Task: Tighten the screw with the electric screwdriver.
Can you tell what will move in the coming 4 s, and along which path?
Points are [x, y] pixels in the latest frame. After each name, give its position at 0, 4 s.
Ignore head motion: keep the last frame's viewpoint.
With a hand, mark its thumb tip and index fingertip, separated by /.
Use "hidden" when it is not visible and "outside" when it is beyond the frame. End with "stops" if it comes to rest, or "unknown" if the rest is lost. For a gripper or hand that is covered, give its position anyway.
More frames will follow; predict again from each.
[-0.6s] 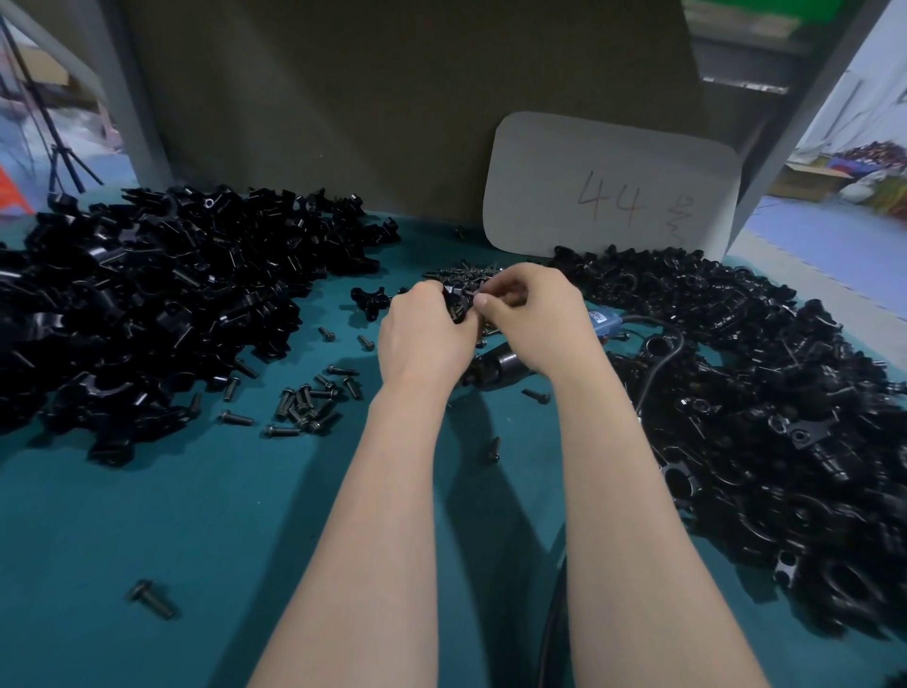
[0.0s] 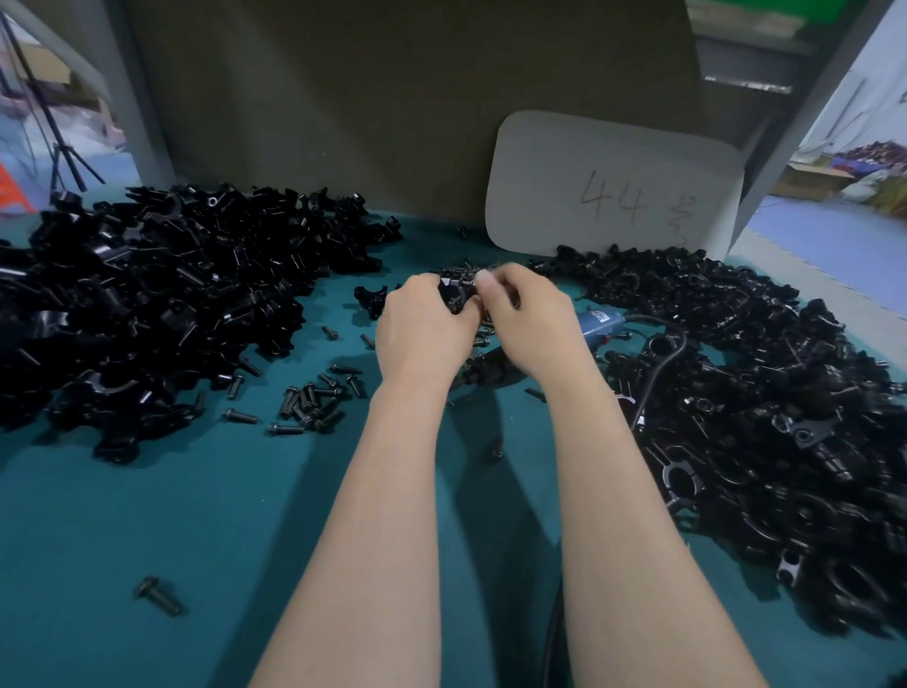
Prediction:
blue electric screwdriver: [581, 331] [624, 292]
black clamp part: [455, 292] [432, 330]
left hand: [471, 290]/[460, 311] [448, 330]/[431, 348]
right hand: [484, 269]/[482, 288] [662, 257]/[661, 279]

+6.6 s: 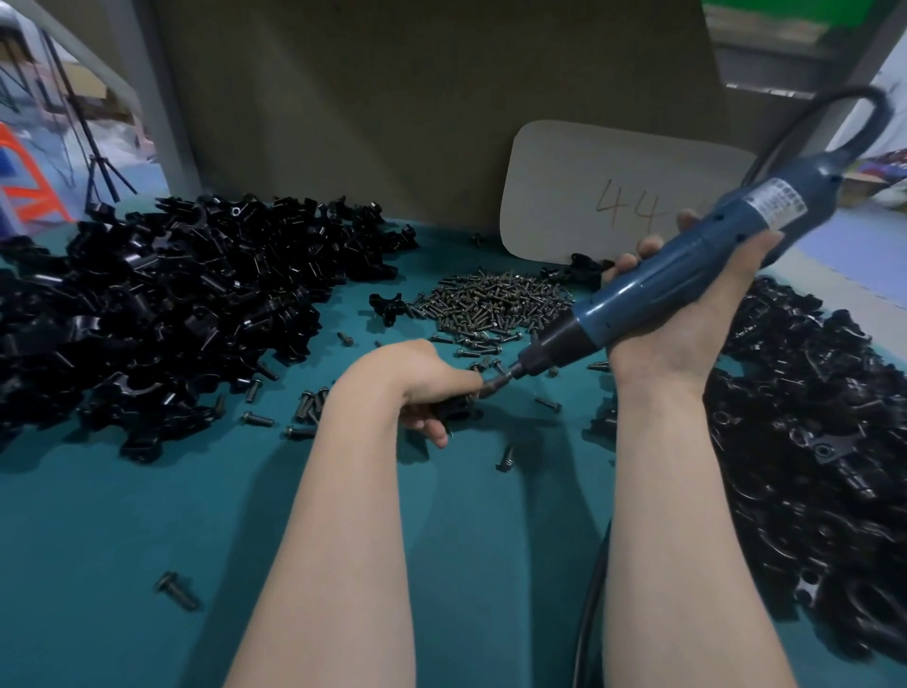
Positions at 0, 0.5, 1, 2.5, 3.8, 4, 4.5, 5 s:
blue electric screwdriver: hidden hidden [656, 281] [645, 298] [639, 298] [639, 298] [646, 307] [564, 351]
black clamp part: [453, 404] [463, 401] [433, 335] [447, 335] [446, 330] [445, 330] [416, 319] [434, 306]
left hand: [473, 383]/[445, 406] [482, 372]/[456, 394] [445, 332]/[419, 326] [463, 332]/[448, 348] [463, 328]/[426, 319] [459, 330]/[428, 324] [436, 314]/[418, 314] [457, 302]/[450, 300]

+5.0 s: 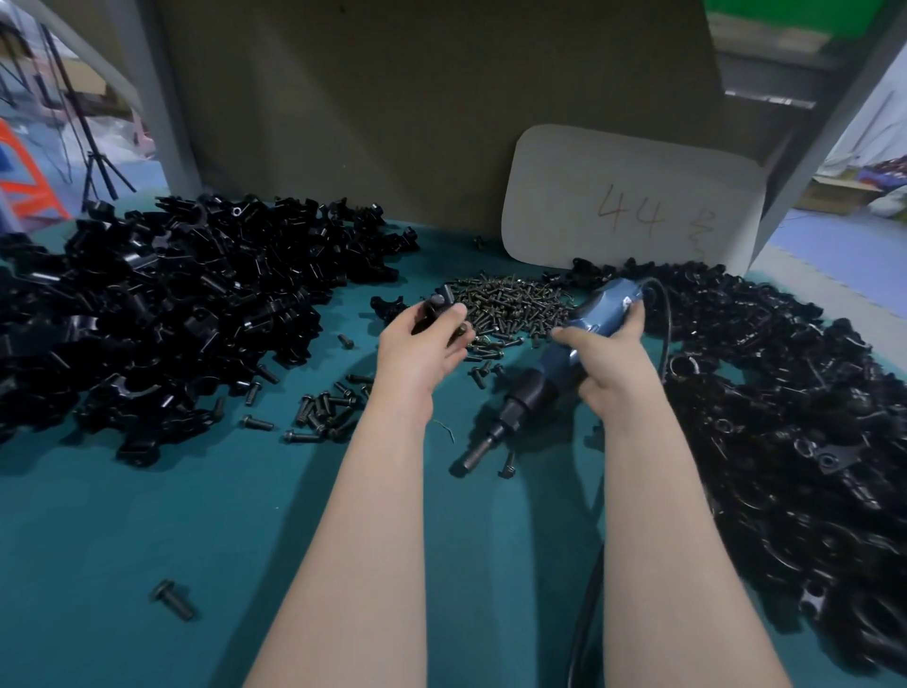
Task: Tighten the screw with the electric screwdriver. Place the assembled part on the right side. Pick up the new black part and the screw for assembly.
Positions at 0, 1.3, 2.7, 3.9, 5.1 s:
blue electric screwdriver: [567, 357] [523, 392] [523, 392] [523, 392] [610, 334]
black clamp part: [437, 311] [422, 326] [454, 324] [447, 327] [426, 328]
small metal screw: hidden [485, 289] [505, 301] hidden hidden
left hand: [460, 307]/[453, 304] [443, 314]/[429, 324] [470, 317]/[463, 315] [470, 319]/[469, 326] [445, 323]/[442, 324]
right hand: [545, 329]/[624, 297] [464, 294]/[459, 286] [509, 294]/[505, 290] [522, 292]/[556, 296] [633, 269]/[625, 289]

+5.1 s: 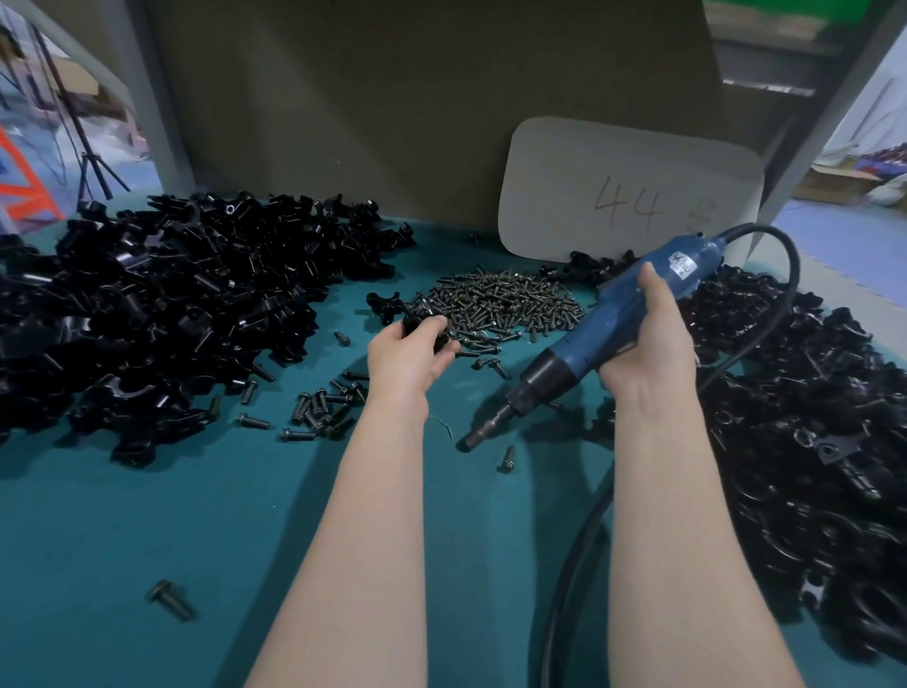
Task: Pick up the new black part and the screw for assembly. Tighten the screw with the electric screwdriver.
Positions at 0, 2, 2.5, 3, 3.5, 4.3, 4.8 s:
blue electric screwdriver: [607, 326] hidden hidden [635, 311] [635, 305] [636, 304] [636, 296]
black clamp part: [422, 323] [423, 334] [444, 333] stops
left hand: [441, 318]/[439, 319] [444, 328]/[439, 338] [456, 338]/[443, 353] [459, 338]/[444, 347] [457, 339]/[445, 351] [458, 340]/[444, 350] [459, 342]/[440, 356]

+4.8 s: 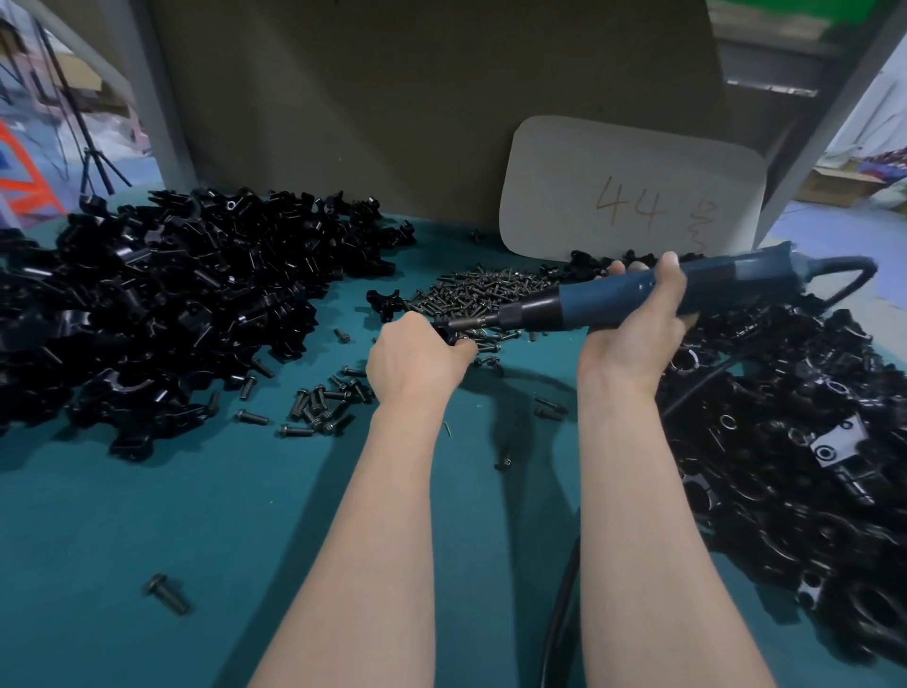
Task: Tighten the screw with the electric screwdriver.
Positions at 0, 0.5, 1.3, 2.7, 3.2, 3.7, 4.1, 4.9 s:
blue electric screwdriver: [635, 295] [670, 279] [662, 307] hidden [651, 316] [658, 299] [662, 283] [660, 251]
black clamp part: [445, 333] [455, 428] [440, 335] [446, 352] [440, 320] [441, 315] [439, 313] [427, 319]
left hand: [458, 340]/[439, 354] [442, 384]/[432, 398] [473, 315]/[438, 326] [417, 358]/[418, 338] [459, 312]/[445, 316] [443, 299]/[441, 301] [451, 303]/[440, 295] [447, 310]/[425, 300]
right hand: [656, 258]/[669, 269] [690, 230]/[663, 240] [712, 262]/[698, 280] unknown

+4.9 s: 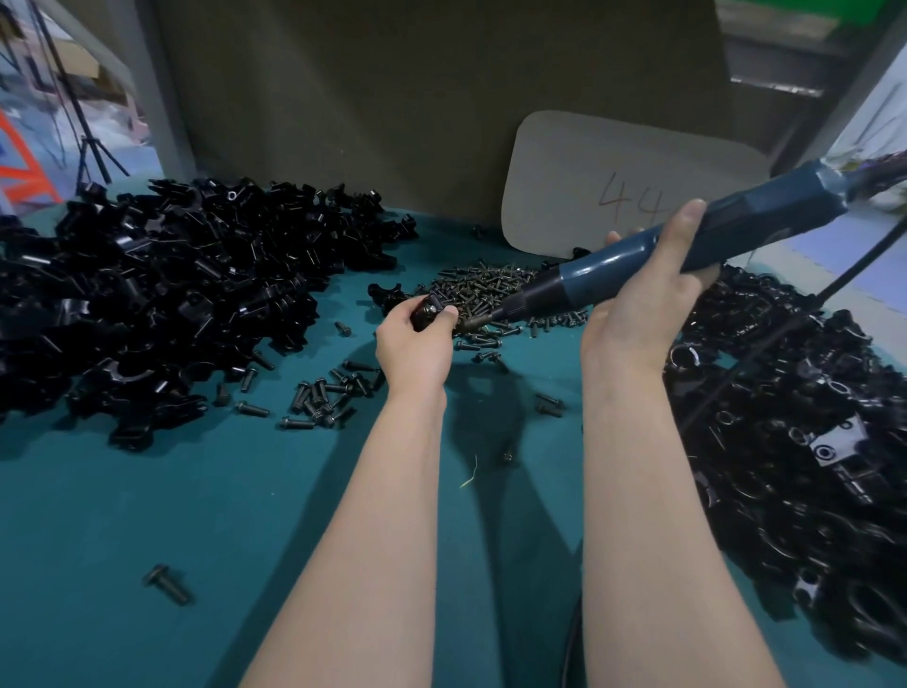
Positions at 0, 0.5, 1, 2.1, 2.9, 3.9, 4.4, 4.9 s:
blue electric screwdriver: [666, 248] [665, 236] [653, 237] [647, 254] [687, 248] [687, 246] [572, 348] [583, 370]
black clamp part: [429, 314] [427, 316] [424, 317] [440, 332] [460, 321] [462, 377] [554, 247] [772, 313]
left hand: [450, 305]/[428, 294] [447, 309]/[425, 299] [440, 309]/[420, 303] [453, 316]/[425, 312] [489, 315]/[443, 286] [482, 371]/[469, 363] [588, 267]/[595, 234] [797, 314]/[774, 266]
right hand: [684, 211]/[692, 231] [646, 206]/[678, 215] [635, 207]/[668, 221] [662, 216]/[656, 214] [706, 211]/[718, 234] [730, 206]/[723, 200] [552, 327]/[590, 292] [879, 326]/[873, 292]

